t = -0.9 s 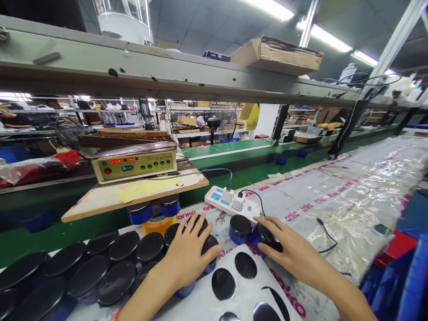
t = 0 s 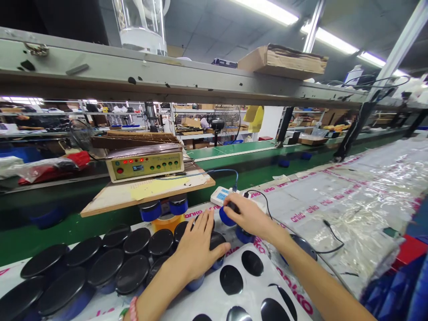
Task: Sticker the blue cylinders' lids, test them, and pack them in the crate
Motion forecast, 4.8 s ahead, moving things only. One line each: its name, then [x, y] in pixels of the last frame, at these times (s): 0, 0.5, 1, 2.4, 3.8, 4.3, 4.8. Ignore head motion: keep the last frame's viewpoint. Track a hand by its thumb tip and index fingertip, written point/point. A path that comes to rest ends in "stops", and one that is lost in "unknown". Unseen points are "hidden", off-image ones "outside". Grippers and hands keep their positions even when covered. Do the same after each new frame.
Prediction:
blue cylinder with black lid: [229, 214] [223, 222] stops
blue cylinder with black lid: [245, 234] [245, 228] [274, 230] [277, 228] stops
round black sticker: hidden hidden hidden hidden [227, 230] [244, 222] [337, 238]
white sheet of black stickers: [241, 294] [241, 294] [241, 294] outside hidden [213, 313] [213, 313]
right hand: [225, 207]/[223, 208] [245, 237]/[236, 216] [269, 234]/[267, 216] outside [230, 217]/[236, 227] [252, 211]/[249, 219] [344, 233]/[334, 234]

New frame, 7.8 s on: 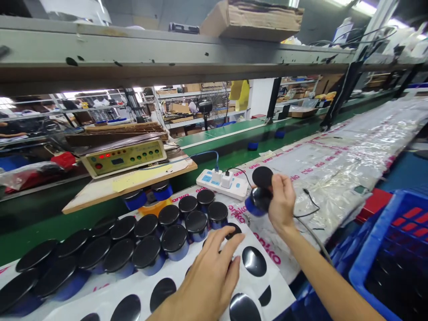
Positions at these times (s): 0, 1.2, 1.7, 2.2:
blue cylinder with black lid: [257, 203] [226, 300] [225, 305] [224, 306]
round black sticker: [263, 177] [208, 260] [213, 288] [212, 289]
left hand: [235, 260]/[244, 235] [205, 311]/[204, 257] outside/[209, 260] outside/[209, 260]
right hand: [270, 177]/[264, 181] [218, 243]/[213, 248] [224, 262]/[221, 269] [222, 265]/[225, 279]

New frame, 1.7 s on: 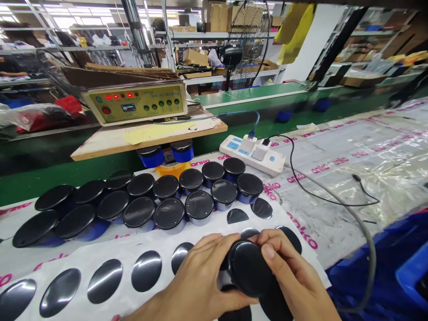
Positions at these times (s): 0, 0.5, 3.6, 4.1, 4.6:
right hand: [265, 244]/[259, 250] [263, 247]/[265, 261] [259, 164]/[265, 177] [257, 169]/[262, 179] [257, 171]/[261, 180]

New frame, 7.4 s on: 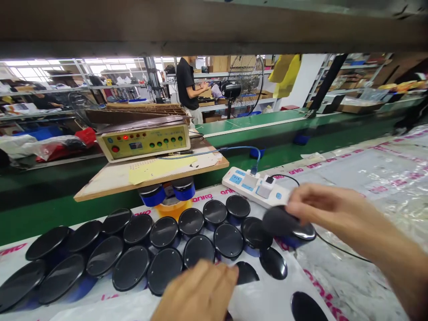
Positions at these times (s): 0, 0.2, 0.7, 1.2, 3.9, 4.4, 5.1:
round black sticker: [280, 221] [241, 197] [242, 202] [241, 205] [237, 205] stops
round black sticker: hidden hidden hidden hidden [260, 222] [229, 239] [229, 243]
left hand: [237, 309]/[240, 276] [234, 220]/[239, 196] [238, 221]/[239, 196] [239, 219]/[242, 199] unknown
right hand: [286, 204]/[292, 214] [242, 181]/[247, 194] [248, 187]/[247, 197] [246, 188]/[250, 201] [267, 220]/[277, 226] [233, 218]/[241, 231] [234, 224]/[241, 234]

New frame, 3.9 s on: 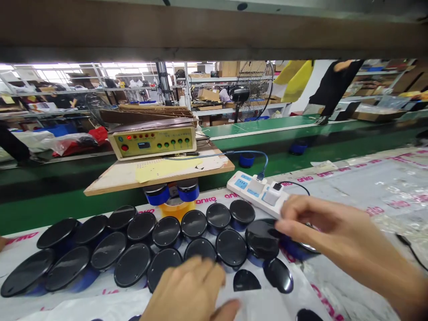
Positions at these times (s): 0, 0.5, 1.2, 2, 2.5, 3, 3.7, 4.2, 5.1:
round black sticker: [265, 229] [232, 244] [232, 248] stops
round black sticker: hidden hidden hidden hidden hidden [254, 266] [203, 256] [199, 258] [201, 259]
right hand: [274, 227]/[284, 235] [237, 223]/[246, 238] [238, 229]/[245, 240] unknown

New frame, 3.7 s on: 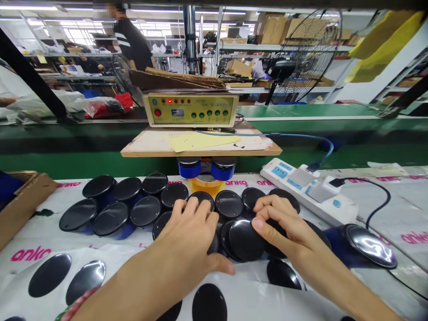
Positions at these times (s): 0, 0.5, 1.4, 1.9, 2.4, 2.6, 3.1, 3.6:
round black sticker: [209, 304] [209, 304] [209, 304] [162, 307] [271, 306] [288, 196] [259, 201] [257, 204]
left hand: [233, 262]/[213, 229] [238, 266]/[219, 237] [229, 254]/[220, 235] [216, 239]/[214, 229] [216, 236]/[217, 227] [236, 217]/[240, 196] [253, 218]/[248, 196] [250, 218]/[246, 192]
right hand: [254, 215]/[261, 232] [246, 217]/[254, 234] [246, 247]/[250, 246] outside [308, 293]/[317, 309] [302, 187]/[308, 195] [270, 178]/[273, 192] [266, 184]/[269, 196]

